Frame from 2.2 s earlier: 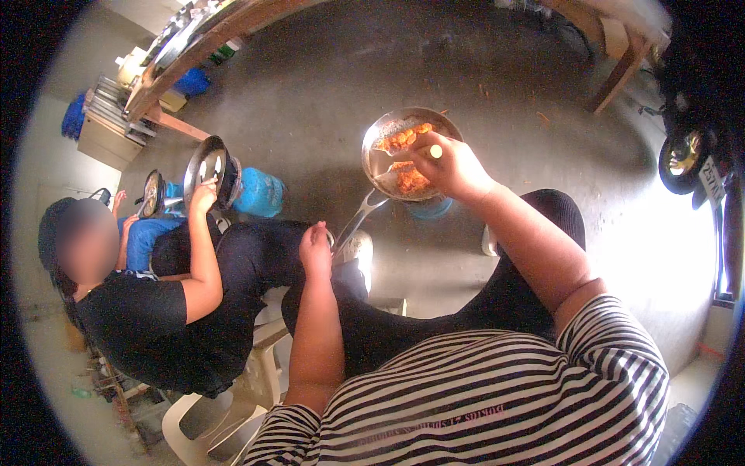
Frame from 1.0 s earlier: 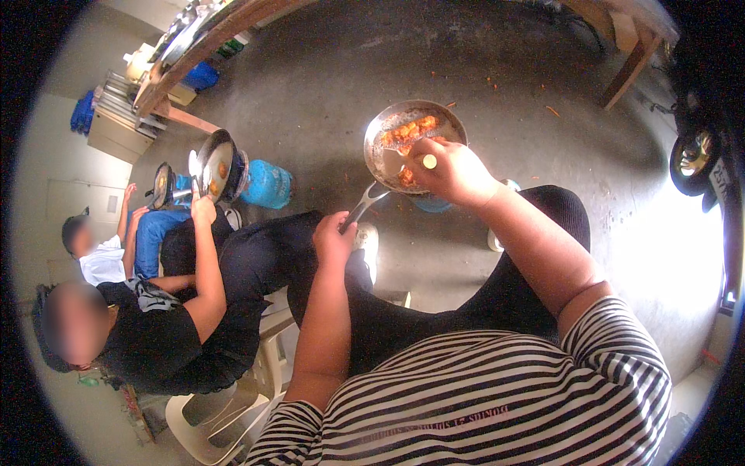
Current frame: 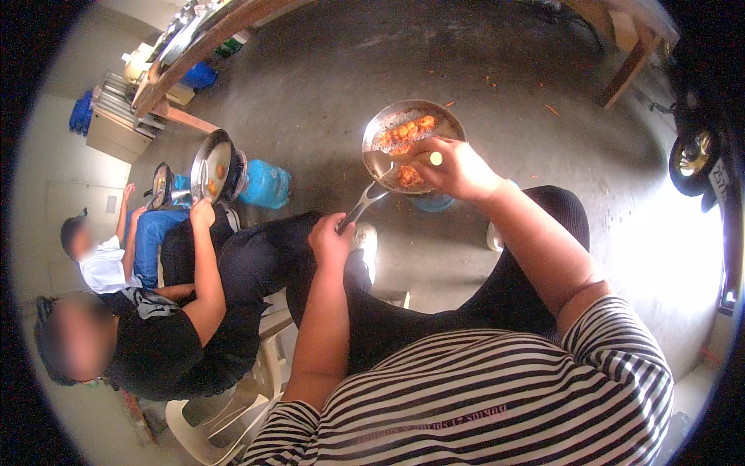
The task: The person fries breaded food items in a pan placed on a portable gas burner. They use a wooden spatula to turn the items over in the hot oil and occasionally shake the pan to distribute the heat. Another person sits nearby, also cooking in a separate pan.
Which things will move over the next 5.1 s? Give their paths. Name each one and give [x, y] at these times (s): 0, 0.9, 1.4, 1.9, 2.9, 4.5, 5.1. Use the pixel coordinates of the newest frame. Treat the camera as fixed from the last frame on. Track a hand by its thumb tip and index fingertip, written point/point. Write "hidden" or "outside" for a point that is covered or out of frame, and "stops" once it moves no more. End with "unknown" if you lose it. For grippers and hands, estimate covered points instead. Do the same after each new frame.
wooden-handled spatula: [403, 160] [403, 149] [429, 126] [403, 145] [406, 147] [414, 137] [418, 135]
steel frying pan: [414, 147] [410, 148] [403, 150] stops
left hand: [350, 225]/[341, 215] [350, 223]/[343, 216] [352, 223]/[347, 215] [355, 224]/[348, 215] [364, 222]/[347, 216] stops
right hand: [415, 168]/[414, 154] [418, 159]/[419, 145] [448, 126]/[450, 122] [421, 159]/[424, 146] [423, 156]/[427, 144] [444, 168]/[426, 153] [442, 170]/[426, 147]

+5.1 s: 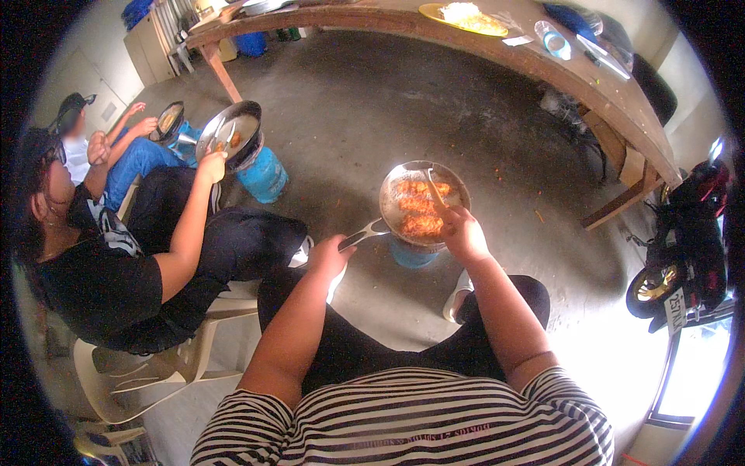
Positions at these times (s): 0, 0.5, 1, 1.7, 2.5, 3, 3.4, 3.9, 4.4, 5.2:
wooden-handled spatula: [436, 196] [438, 196] [449, 195] [438, 208] [457, 188] [457, 192] [439, 200] stops
right hand: [443, 232]/[439, 208] [444, 230]/[440, 207] [454, 221]/[452, 204] [439, 231]/[440, 216] [458, 210]/[462, 200] [458, 209]/[461, 199] [449, 218]/[449, 205] stops

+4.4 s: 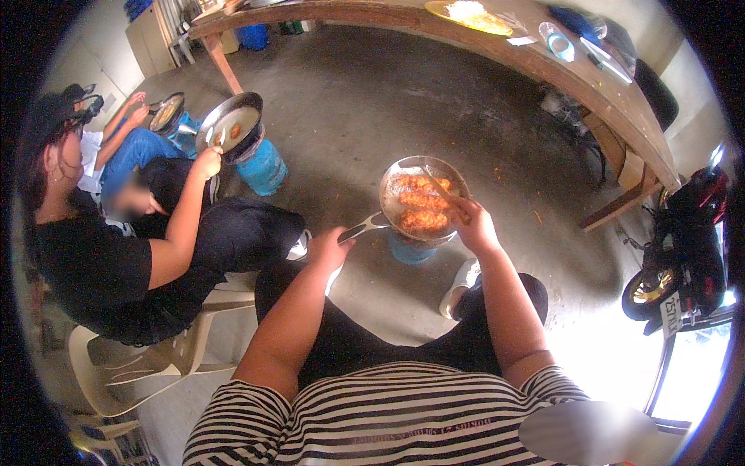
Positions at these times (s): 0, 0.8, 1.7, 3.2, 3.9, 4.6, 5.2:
wooden-handled spatula: [442, 191] [438, 192] [458, 194] [449, 198] [454, 192] [459, 197] [452, 190]
right hand: [452, 211]/[452, 198] [452, 214]/[454, 202] [461, 209]/[464, 197] [459, 214]/[462, 201] [459, 206]/[462, 195] [470, 210]/[471, 199] [460, 206]/[463, 195]

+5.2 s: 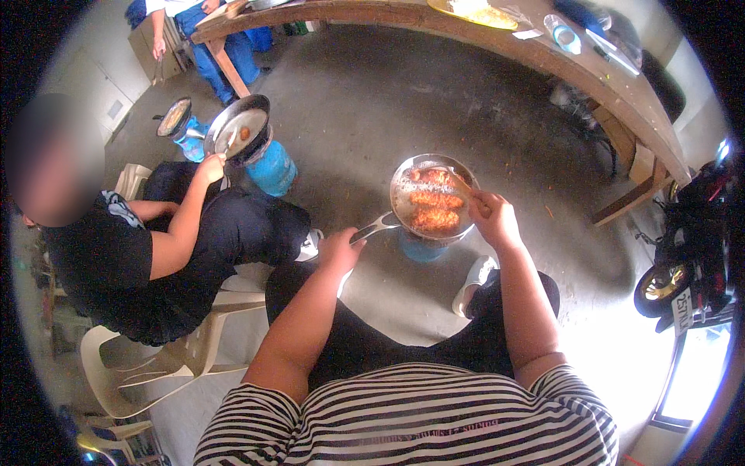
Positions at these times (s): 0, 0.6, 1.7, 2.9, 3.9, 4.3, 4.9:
wooden-handled spatula: [463, 188] [468, 189] [465, 188] [471, 187] [463, 197] [465, 206] [479, 203]
right hand: [471, 204]/[474, 192] [480, 201]/[482, 193] [473, 205]/[478, 195] [483, 197]/[484, 191] [477, 210]/[479, 200] [473, 211]/[475, 200] [499, 209]/[501, 201]

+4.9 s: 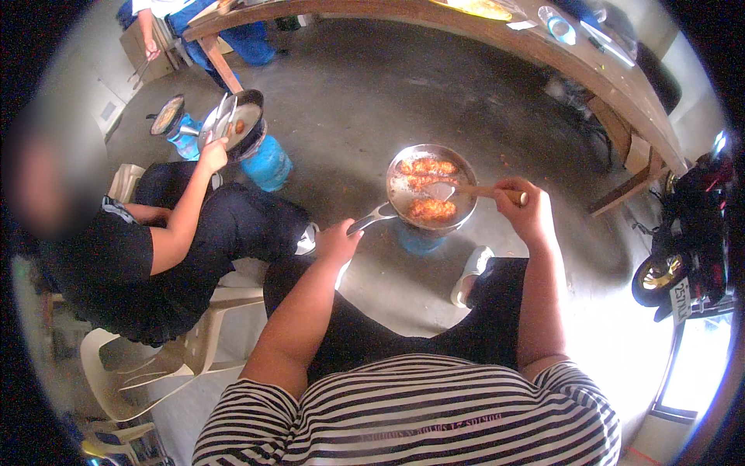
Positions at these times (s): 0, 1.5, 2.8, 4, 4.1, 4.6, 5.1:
wooden-handled spatula: [477, 191] [461, 207] [449, 220] [478, 211] [474, 198] [453, 210] [461, 234]
right hand: [497, 197]/[499, 189] [477, 220]/[479, 209] [451, 218]/[461, 215] [483, 220]/[487, 207] [484, 215]/[482, 202] [481, 237]/[467, 233] [486, 260]/[472, 252]

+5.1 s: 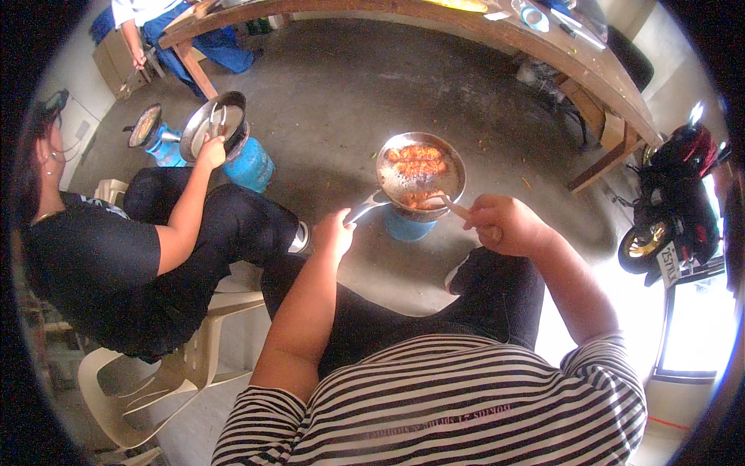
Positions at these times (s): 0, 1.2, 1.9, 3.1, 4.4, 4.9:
wooden-handled spatula: [459, 211] [455, 206] [434, 184] [440, 175] [436, 170] [446, 175]
breaded roll: [423, 200] [423, 184] stops
right hand: [485, 233]/[471, 227] [476, 225]/[466, 218] [458, 205]/[440, 198] [456, 198]/[449, 195] [448, 199]/[439, 191] [463, 205]/[457, 197]

